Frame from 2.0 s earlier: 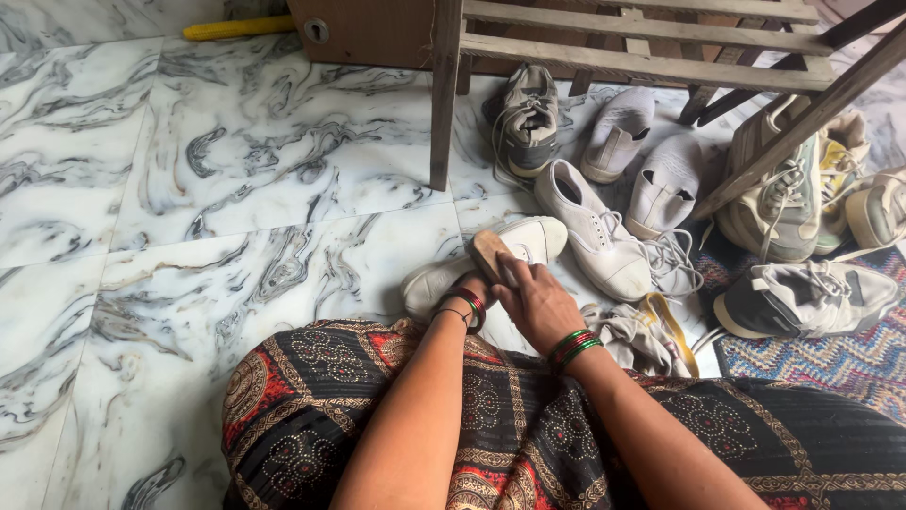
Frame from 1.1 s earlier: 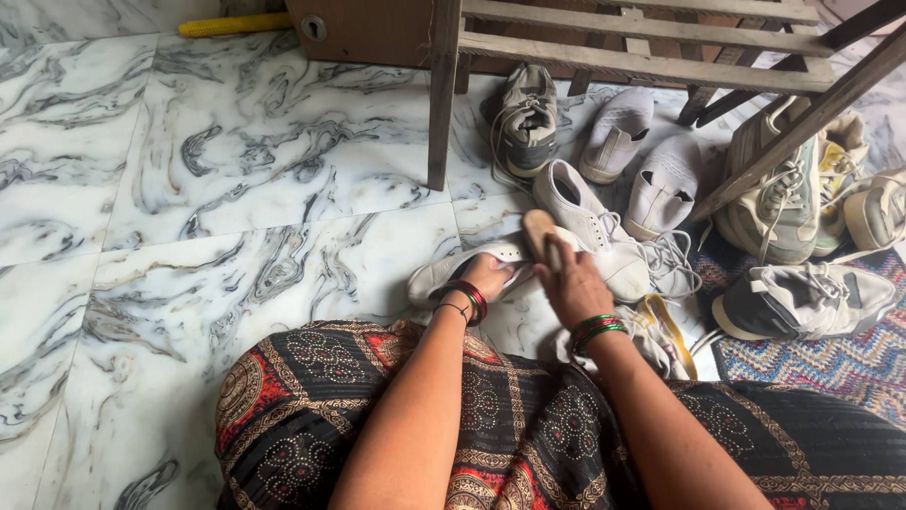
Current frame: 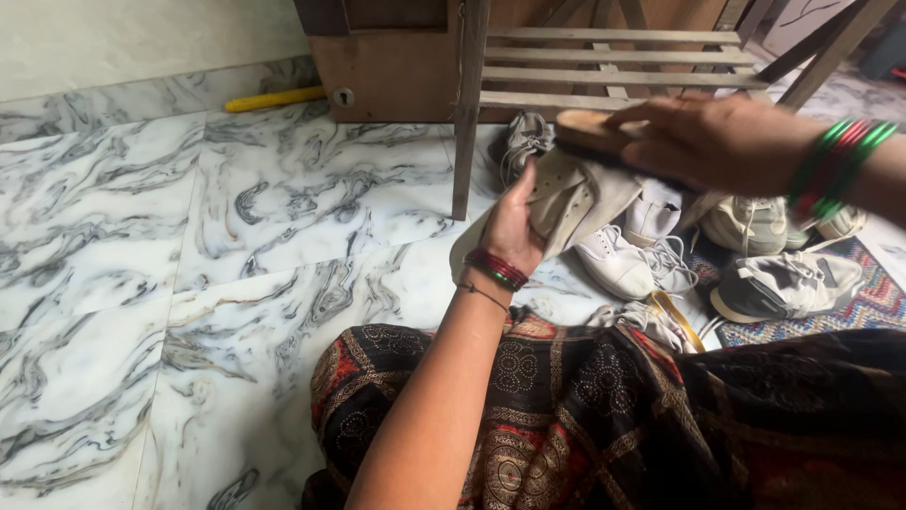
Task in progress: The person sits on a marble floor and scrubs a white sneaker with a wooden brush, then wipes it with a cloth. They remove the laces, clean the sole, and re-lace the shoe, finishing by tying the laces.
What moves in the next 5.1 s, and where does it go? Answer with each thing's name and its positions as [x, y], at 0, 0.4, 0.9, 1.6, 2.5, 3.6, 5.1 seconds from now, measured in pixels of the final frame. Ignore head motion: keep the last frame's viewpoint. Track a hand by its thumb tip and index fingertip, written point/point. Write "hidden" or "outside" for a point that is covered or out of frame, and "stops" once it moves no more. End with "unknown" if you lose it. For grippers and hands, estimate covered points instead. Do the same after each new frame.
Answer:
white canvas sneaker with teal logo: [566, 203] [577, 179] [569, 208] [533, 249] [533, 258] [528, 236] [526, 257]
wooden shoe brush: [616, 144] [651, 117] [620, 139] [586, 199] [592, 208] [544, 301] [589, 252]
left hand: [528, 161]/[565, 166] [552, 110]/[602, 117] [529, 140]/[587, 148] [519, 185]/[563, 193] [514, 196]/[561, 211] [479, 225]/[534, 226] [471, 237]/[510, 228]
right hand: [642, 158]/[634, 127] [678, 134]/[666, 86] [634, 181]/[629, 117] [581, 238]/[600, 187] [577, 247]/[602, 195] [544, 347]/[561, 286] [578, 283]/[611, 243]

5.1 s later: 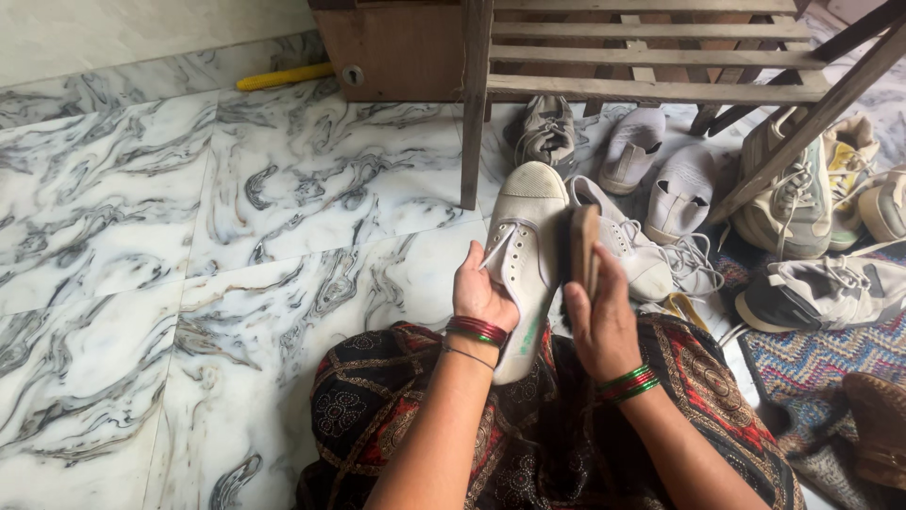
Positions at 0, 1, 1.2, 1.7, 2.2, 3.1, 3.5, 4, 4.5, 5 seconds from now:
white canvas sneaker with teal logo: [527, 262] [514, 241] [533, 257] [537, 237] [543, 234] [482, 287] [483, 282] [518, 256] [542, 264] [559, 270]
wooden shoe brush: [583, 255] [545, 292] [593, 243] [534, 289] [559, 273] [534, 286] [530, 279] [575, 229] [559, 186] [581, 188]
left hand: [474, 245]/[511, 235] [462, 225]/[506, 216] [487, 238]/[530, 229] [484, 229]/[536, 232] [504, 234]/[545, 235] [541, 291]/[537, 288] [545, 294]/[541, 287] [563, 277]/[555, 278] [599, 244]/[584, 244] [543, 241]/[554, 266]
right hand: [574, 285]/[604, 246] [539, 329]/[566, 282] [574, 276]/[611, 239] [529, 332]/[552, 285] [546, 308]/[578, 267] [539, 333]/[548, 282] [532, 324]/[543, 279] [543, 270]/[596, 213] [556, 235]/[577, 167] [565, 231]/[598, 167]

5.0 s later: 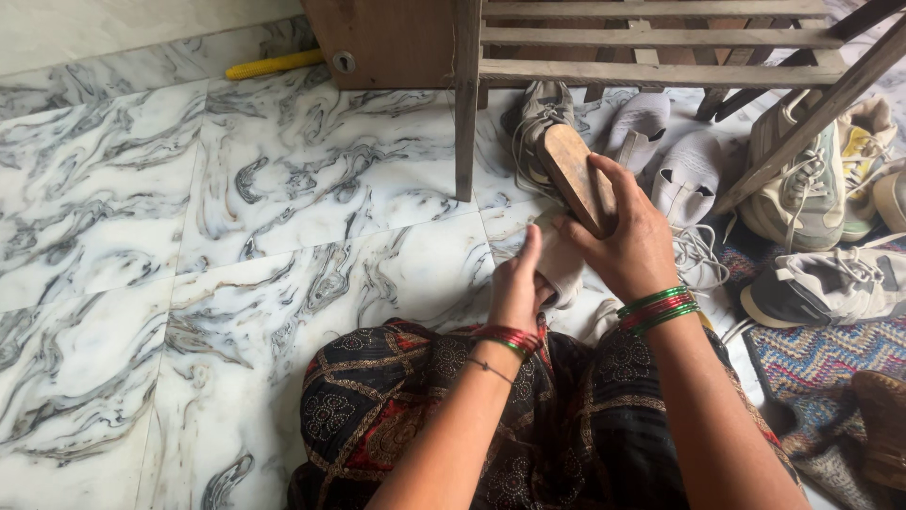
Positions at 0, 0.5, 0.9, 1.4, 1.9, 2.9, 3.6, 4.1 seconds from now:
white canvas sneaker with teal logo: [558, 264] [554, 219] [540, 215] [521, 216] [521, 213] [533, 217] [546, 218] [555, 225]
wooden shoe brush: [578, 178] [562, 264] [573, 262] [556, 267] [548, 253] [574, 257] [587, 229] [651, 223]
left hand: [540, 234]/[552, 259] [518, 202]/[537, 218] [509, 189]/[528, 215] [486, 183]/[501, 197] [484, 183]/[501, 199] [493, 175]/[511, 191] [515, 171]/[528, 195] [526, 173]/[539, 197]
right hand: [561, 224]/[595, 156] [556, 304]/[583, 247] [562, 304]/[596, 241] [552, 311]/[573, 250] [532, 288]/[569, 238] [558, 278]/[593, 251] [575, 269]/[607, 233] [643, 245]/[669, 220]

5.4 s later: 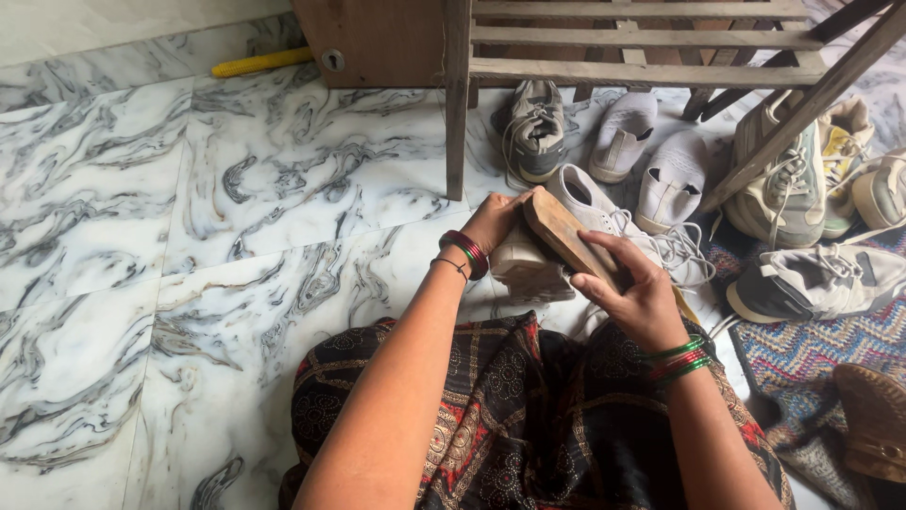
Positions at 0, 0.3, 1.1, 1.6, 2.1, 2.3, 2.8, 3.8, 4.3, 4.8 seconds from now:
white canvas sneaker with teal logo: [527, 262] [535, 261] [537, 257] [539, 232] [530, 262] [538, 239] [529, 257] [519, 240] [540, 255] [530, 252]
wooden shoe brush: [571, 239] [587, 249] [582, 239] [539, 262] [586, 231] [539, 244] [573, 222] [548, 239] [604, 207] [602, 211]
left hand: [536, 190]/[539, 217] [536, 212]/[533, 235] [539, 272]/[541, 236] [515, 269]/[520, 237] [526, 282]/[525, 262] [524, 277]/[524, 251] [530, 281]/[531, 258] [521, 271]/[522, 248] [517, 299]/[519, 271] [502, 303]/[505, 275]
right hand: [575, 283]/[584, 237] [593, 281]/[605, 244] [585, 272]/[596, 230] [542, 300]/[550, 253] [579, 249]/[595, 222] [552, 284]/[558, 247] [575, 247]/[589, 218] [556, 278]/[565, 240] [600, 228]/[618, 204] [596, 228]/[613, 205]

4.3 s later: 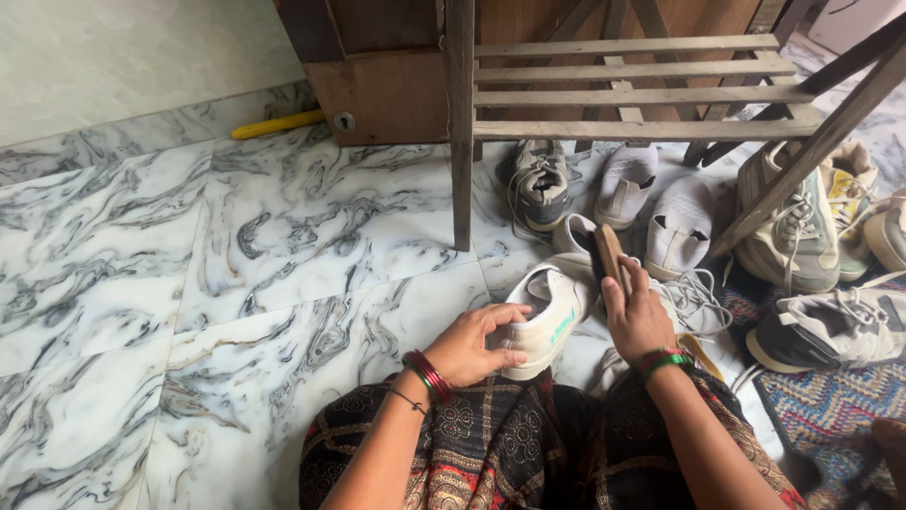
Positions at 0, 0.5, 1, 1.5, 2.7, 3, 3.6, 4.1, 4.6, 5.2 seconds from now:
white canvas sneaker with teal logo: [548, 312] [538, 308] [529, 313] [513, 287] [514, 285] [526, 293] [518, 314] [517, 317] [506, 309] [501, 314]
wooden shoe brush: [609, 262] [608, 266] [614, 265] [663, 268] [707, 317] [708, 322] [709, 338] stops
grey cloth with yellow trim: [617, 368] [617, 368] [617, 368] [617, 368] [648, 345] [654, 313] [547, 330] [538, 331] [528, 355] [509, 322]
left hand: [527, 357]/[528, 327] [512, 361]/[514, 332] [506, 363]/[507, 337] [514, 346]/[513, 327] [526, 318]/[508, 308] [523, 286]/[521, 286] [520, 266]/[503, 295] [520, 267]/[507, 292] [499, 263]/[488, 289] [502, 259]/[491, 285]
right hand: [607, 281]/[623, 256] [603, 281]/[619, 257] [604, 281]/[625, 263] [662, 277]/[680, 273] [685, 339]/[699, 329] [691, 280]/[679, 272] [559, 310]/[556, 294] [543, 301]/[549, 264] [546, 305]/[541, 296] [520, 307]/[513, 292]

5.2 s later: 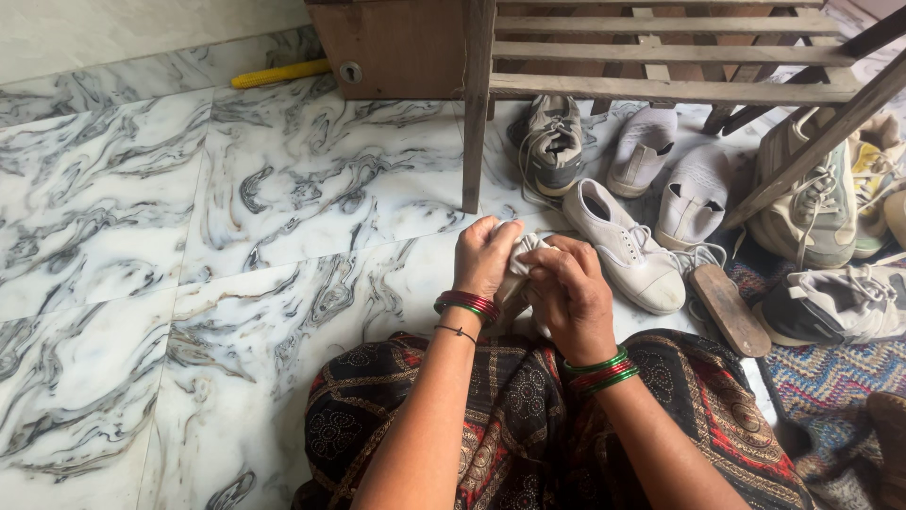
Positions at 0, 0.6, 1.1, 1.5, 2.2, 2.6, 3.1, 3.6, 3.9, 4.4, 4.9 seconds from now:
white canvas sneaker with teal logo: [514, 280] [503, 277] [493, 281] [491, 284] [460, 289] [453, 292] [452, 287] [455, 288] [451, 286] [464, 288] [501, 275]
grey cloth with yellow trim: [532, 283] [532, 314] [524, 328] [523, 329] [512, 331] [513, 335] [508, 333] [510, 331] [505, 331] [519, 331] [564, 314]
left hand: [517, 223]/[504, 250] [499, 227]/[483, 252] [484, 233]/[471, 257] [479, 236]/[468, 258] [434, 243]/[426, 259] [420, 247]/[417, 258] [419, 233]/[417, 254] [420, 237]/[414, 258] [417, 237]/[410, 257] [433, 251]/[420, 261] [440, 256]/[445, 257]
right hand: [537, 272]/[530, 256] [542, 264]/[536, 254] [536, 273]/[533, 262] [541, 276]/[540, 268] [520, 284]/[517, 273] [529, 293]/[527, 284] [522, 288]/[520, 276] [528, 286]/[528, 280] [522, 290]/[521, 281] [544, 294]/[544, 286] [613, 257]/[614, 241]

